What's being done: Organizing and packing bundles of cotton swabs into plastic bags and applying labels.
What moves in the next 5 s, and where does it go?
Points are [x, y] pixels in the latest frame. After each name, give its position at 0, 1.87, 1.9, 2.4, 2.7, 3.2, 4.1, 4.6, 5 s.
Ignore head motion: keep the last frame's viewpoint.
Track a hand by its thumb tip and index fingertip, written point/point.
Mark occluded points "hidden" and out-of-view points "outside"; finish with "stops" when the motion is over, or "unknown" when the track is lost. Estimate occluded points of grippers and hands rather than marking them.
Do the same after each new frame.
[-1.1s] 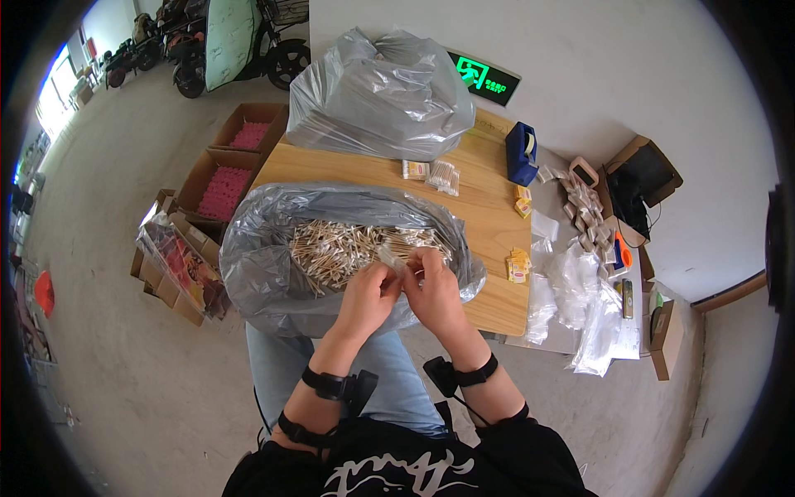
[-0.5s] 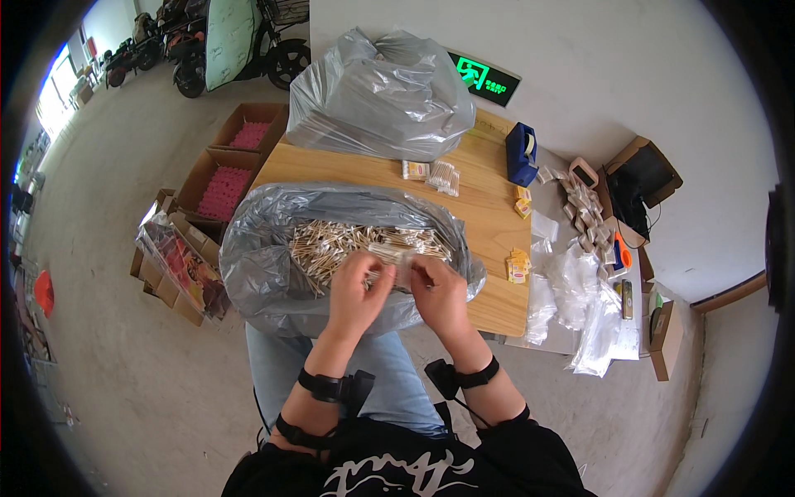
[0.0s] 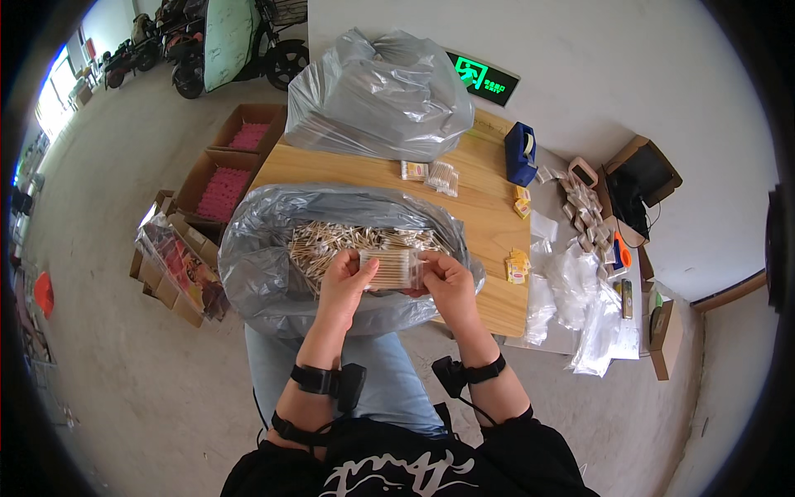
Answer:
small clear plastic bag: [390, 270] [384, 250] [384, 249] [392, 263] [395, 263] [393, 270] [394, 268] [383, 263] [364, 254]
yellow paper label: hidden hidden hidden [385, 261] [392, 262] [388, 270] [394, 267] [387, 262] [365, 255]
bundle of cotton swabs: [386, 270] [384, 247] [384, 246] [393, 263] [399, 263] [398, 271] [403, 269] [405, 263] [417, 256]
left hand: [374, 259]/[372, 256] [365, 227]/[375, 230] [364, 226]/[374, 229] [377, 233]/[367, 247] [380, 237]/[366, 253] [372, 239]/[366, 256] [381, 252]/[374, 265] [370, 247]/[364, 252] [361, 238]/[350, 242]
right hand: [422, 273]/[416, 258] [395, 239]/[399, 237] [390, 244]/[394, 240] [396, 258]/[396, 251] [426, 247]/[413, 259] [426, 252]/[414, 257] [423, 252]/[419, 259] [428, 244]/[427, 249] [437, 238]/[438, 241]

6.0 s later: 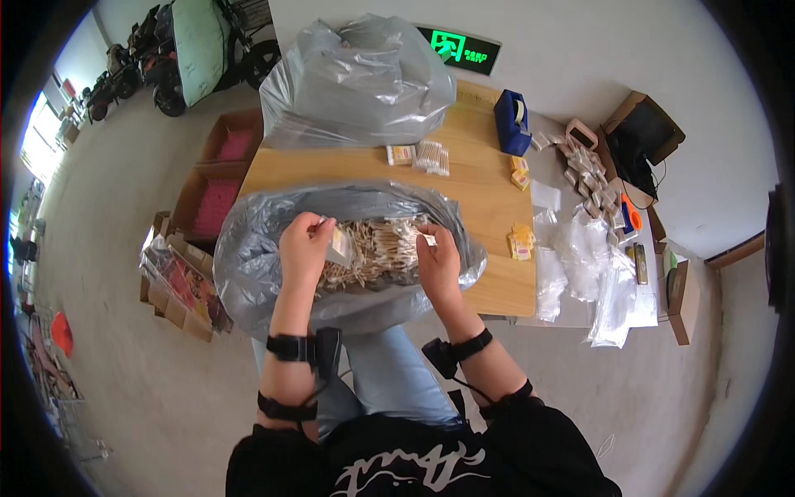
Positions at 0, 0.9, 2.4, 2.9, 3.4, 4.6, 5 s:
small clear plastic bag: [338, 245] [382, 275] [544, 285] hidden hidden hidden hidden
small clear plastic bag: [430, 155] [430, 155] [430, 155] [430, 155] [430, 155] [431, 161] [440, 172]
yellow paper label: [338, 244] hidden [338, 267] [428, 291] [521, 252] hidden hidden
left hand: [331, 224]/[320, 230] [356, 253]/[357, 266] [337, 268]/[325, 267] [426, 294]/[420, 294] [384, 312]/[375, 259] [389, 298]/[370, 244] [391, 294]/[370, 242]
right hand: [422, 244]/[425, 237] [411, 271]/[412, 259] [536, 277]/[545, 260] [434, 305]/[438, 282] [523, 254]/[527, 250] [428, 178]/[426, 166] [446, 183]/[448, 174]

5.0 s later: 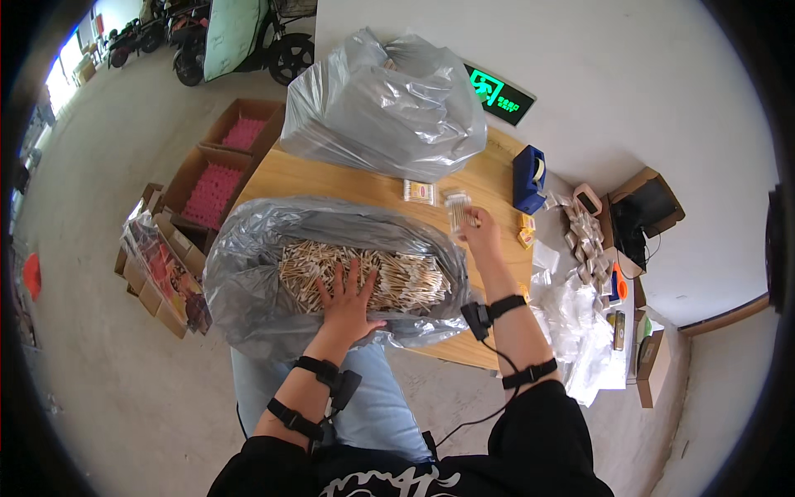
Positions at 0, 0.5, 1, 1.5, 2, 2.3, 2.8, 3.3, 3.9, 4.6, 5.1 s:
small clear plastic bag: [458, 214] [410, 278] [370, 309] [371, 300] [374, 308] [378, 310] [370, 308] [372, 305] [368, 283] [360, 298] [368, 294]
yellow paper label: hidden hidden hidden hidden hidden [370, 303] [368, 300] [368, 290] [367, 279] [361, 291] [368, 289]
bundle of cotton swabs: [458, 216] [407, 273] hidden hidden hidden [379, 303] [375, 304] [371, 305] [366, 283] [365, 296] [373, 290]
left hand: [385, 325]/[374, 269] [399, 301]/[400, 307] [367, 299]/[367, 307] [374, 310]/[364, 312] [377, 315]/[366, 316] [353, 294]/[345, 292] [378, 306]/[365, 295] [368, 295]/[368, 285] [349, 256]/[354, 256] [351, 263]/[339, 277] [358, 265]/[347, 277]
right hand: [460, 225]/[463, 215] [414, 287]/[423, 281] [379, 312]/[383, 303] [384, 316]/[389, 302] [386, 311]/[395, 297] [405, 303]/[410, 299] [401, 299]/[406, 284] [388, 287]/[391, 285] [368, 287]/[370, 274] [384, 283]/[380, 276] [395, 276]/[390, 278]

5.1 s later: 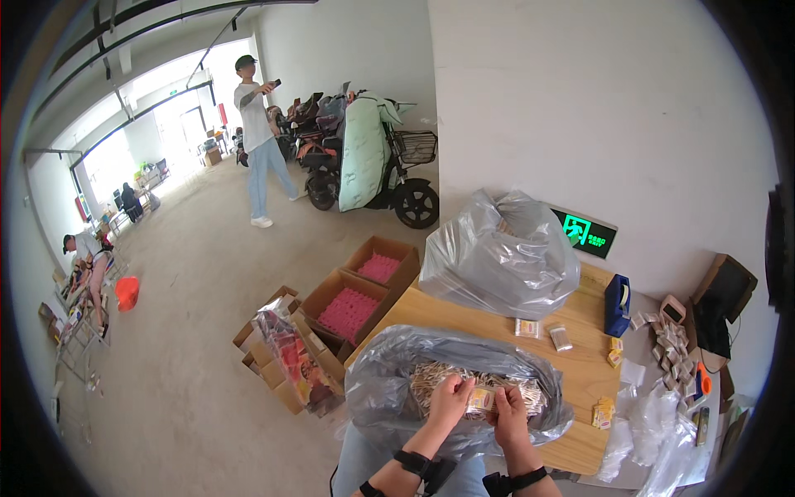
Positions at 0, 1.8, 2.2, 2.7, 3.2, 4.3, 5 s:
small clear plastic bag: [481, 399] [482, 398] [473, 397] [453, 387] [450, 387] [530, 424] [629, 439]
yellow paper label: [479, 399] [497, 397] [495, 397] [497, 392] hidden [592, 413] hidden
bundle of cotton swabs: [483, 400] [500, 399] [498, 398] [502, 392] hidden hidden hidden
left hand: [474, 380]/[464, 390] [468, 389]/[461, 389] [463, 387]/[457, 388] [441, 379]/[436, 381] [439, 379]/[432, 380] [519, 411]/[513, 411] [504, 402]/[499, 413]
right hand: [502, 390]/[497, 392] [511, 384]/[510, 391] [509, 383]/[507, 388] [513, 379]/[515, 382] [480, 397]/[480, 391] [584, 411]/[588, 408] [631, 435]/[634, 434]

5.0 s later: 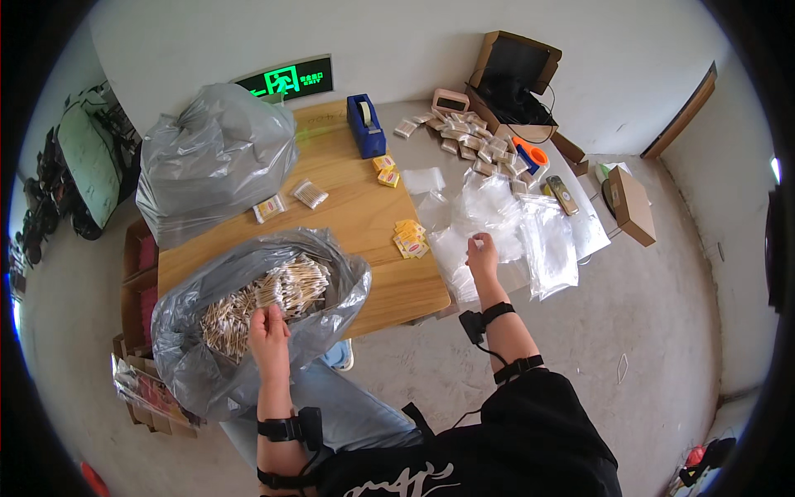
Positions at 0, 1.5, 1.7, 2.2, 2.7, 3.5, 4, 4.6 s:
small clear plastic bag: [309, 194] [325, 194] [301, 218] [259, 329] [232, 325] [229, 329] [240, 322] [234, 320]
left hand: [273, 306]/[281, 318] [224, 318]/[233, 322] [228, 316]/[237, 321] [248, 341]/[253, 345] [232, 332]/[236, 341] [240, 336]/[238, 340] [252, 334]/[245, 339] [228, 326]/[230, 323]
right hand: [468, 241]/[472, 239] [335, 206]/[334, 191] [319, 219]/[319, 207] [273, 310]/[265, 299] [246, 339]/[233, 324] [250, 322]/[243, 306] [266, 314]/[261, 308] [270, 317]/[264, 300]

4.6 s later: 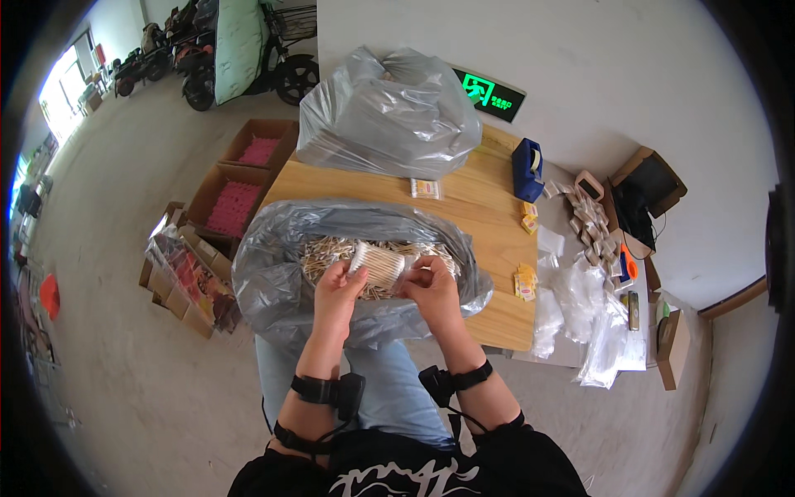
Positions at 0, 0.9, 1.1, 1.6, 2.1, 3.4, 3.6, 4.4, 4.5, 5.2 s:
small clear plastic bag: [379, 266] [389, 266] [390, 268] [386, 264] [389, 260] [367, 259] [369, 253] [346, 247] [336, 246] [358, 257]
left hand: [363, 267]/[362, 266] [379, 253]/[381, 253] [377, 248]/[380, 255] [374, 241]/[377, 249] [381, 247]/[376, 249] [349, 239]/[352, 248] [345, 237]/[349, 235] [355, 252]/[340, 241] [345, 251]/[330, 242] [372, 258]/[362, 244]
right hand: [405, 282]/[407, 265] [400, 253]/[400, 253] [408, 245]/[409, 248] [394, 253]/[393, 251] [399, 246]/[402, 243] [384, 275]/[385, 251] [377, 283]/[380, 259] [387, 286]/[384, 275] [387, 283]/[385, 273] [390, 263]/[393, 257]

